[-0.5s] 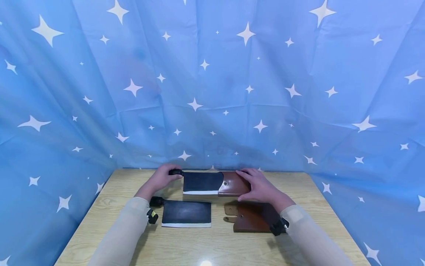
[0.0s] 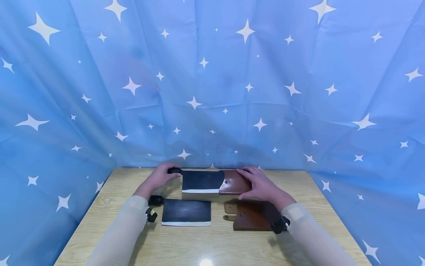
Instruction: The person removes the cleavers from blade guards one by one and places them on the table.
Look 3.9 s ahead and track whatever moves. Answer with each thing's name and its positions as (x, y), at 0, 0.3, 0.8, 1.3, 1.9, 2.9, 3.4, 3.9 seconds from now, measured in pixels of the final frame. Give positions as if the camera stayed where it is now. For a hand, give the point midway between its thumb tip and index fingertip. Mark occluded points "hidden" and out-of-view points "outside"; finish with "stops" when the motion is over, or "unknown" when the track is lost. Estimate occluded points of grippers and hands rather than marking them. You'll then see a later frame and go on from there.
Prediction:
black cleaver: (200, 181) (198, 181) (198, 182) (197, 181) (196, 181) (191, 181) (187, 183) (186, 185)
left hand: (186, 172) (184, 172) (184, 173) (184, 173) (182, 172) (177, 172) (174, 174) (173, 175)
right hand: (243, 184) (243, 184) (244, 184) (245, 183) (245, 183) (252, 182) stops

